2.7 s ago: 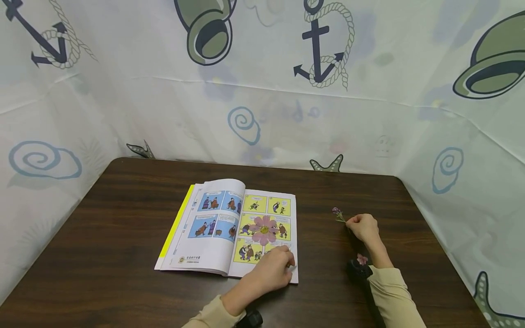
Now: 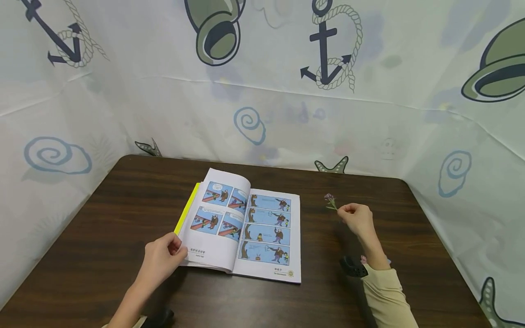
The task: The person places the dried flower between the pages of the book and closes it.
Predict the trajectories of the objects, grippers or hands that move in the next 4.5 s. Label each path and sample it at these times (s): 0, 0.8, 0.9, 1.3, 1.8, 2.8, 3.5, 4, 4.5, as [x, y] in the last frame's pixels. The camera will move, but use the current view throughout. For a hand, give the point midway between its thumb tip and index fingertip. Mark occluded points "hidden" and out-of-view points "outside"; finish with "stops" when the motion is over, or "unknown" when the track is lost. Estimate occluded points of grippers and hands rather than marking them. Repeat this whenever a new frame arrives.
purple dried flower sprig with green stem: [331, 200] [320, 198] [317, 197] [308, 196] [300, 197] [279, 200] [270, 209] [268, 214] [267, 215]
right hand: [334, 212] [322, 209] [320, 209] [311, 208] [300, 209] [279, 213] [273, 219] [271, 225] [270, 227]

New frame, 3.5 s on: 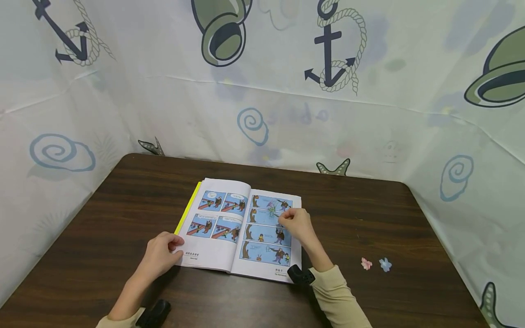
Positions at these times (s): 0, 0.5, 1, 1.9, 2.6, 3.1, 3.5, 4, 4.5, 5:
left hand: [176, 249] [176, 249] [176, 249] [176, 249] [175, 249] [186, 241] [219, 237] [260, 249] [284, 270] [289, 273]
right hand: [274, 220] [273, 226] [271, 228] [271, 229] [274, 222] [282, 218] [293, 216] [311, 218] [328, 222] [345, 230]

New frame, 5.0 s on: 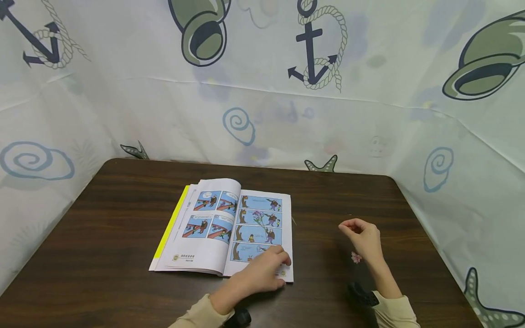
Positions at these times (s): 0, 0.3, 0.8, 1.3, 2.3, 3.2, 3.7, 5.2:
small pink dried flower: [356, 258] [356, 258] [356, 258] [356, 258] [355, 257] [355, 257] [354, 256] [346, 242]
left hand: [279, 273] [279, 274] [278, 275] [278, 274] [271, 263] [224, 248] [190, 249] [160, 261]
right hand: [333, 226] [340, 231] [351, 240] [354, 250] [352, 256] [353, 256] [352, 255] [344, 243]

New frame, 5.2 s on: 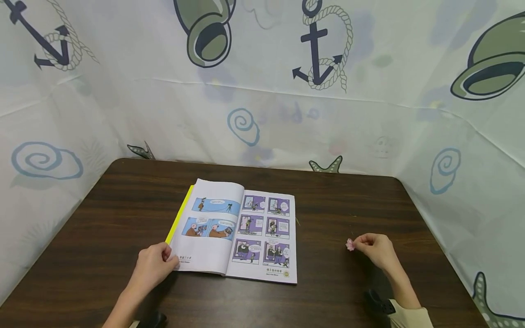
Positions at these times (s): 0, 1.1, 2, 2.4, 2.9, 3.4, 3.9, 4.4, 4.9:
small pink dried flower: [350, 244] [308, 222] [278, 218] [270, 219] [266, 222] stops
right hand: [348, 244] [306, 221] [275, 218] [268, 218] [263, 220] [261, 222] [260, 222] [260, 220] [269, 215]

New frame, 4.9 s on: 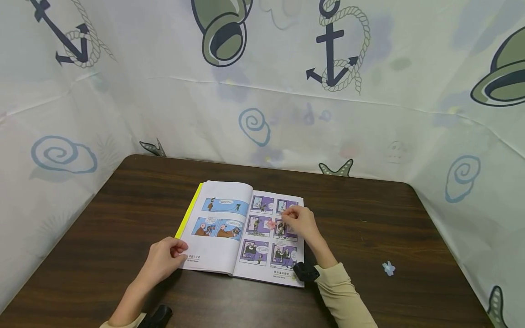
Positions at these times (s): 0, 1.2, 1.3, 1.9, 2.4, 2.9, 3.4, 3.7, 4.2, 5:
left hand: [179, 254] [217, 236] [225, 236] [262, 241] [289, 256] [301, 272] [300, 274] stops
right hand: [277, 216] [320, 214] [323, 215] [346, 221] [361, 226] [376, 236] [385, 249] [385, 256] [384, 260] [384, 263]

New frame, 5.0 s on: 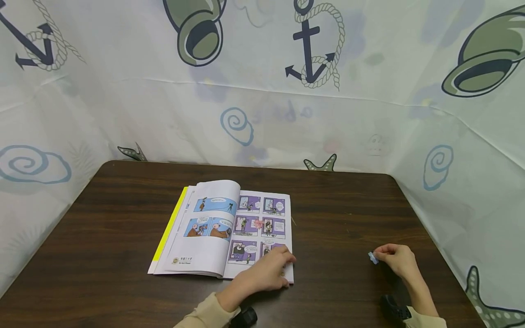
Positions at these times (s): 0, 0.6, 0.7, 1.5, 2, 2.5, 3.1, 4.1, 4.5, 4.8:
small blue dried flower: [373, 258] [374, 257] [374, 257] [371, 253] [366, 247] [360, 243] [348, 236] [317, 218] [301, 215] [292, 214]
left hand: [285, 272] [278, 264] [276, 262] [250, 249] [223, 243] [195, 247] [170, 254] [165, 259] [164, 257] [163, 255]
right hand: [368, 254] [370, 254] [370, 254] [368, 249] [363, 244] [356, 239] [344, 232] [313, 214] [297, 210] [288, 209]

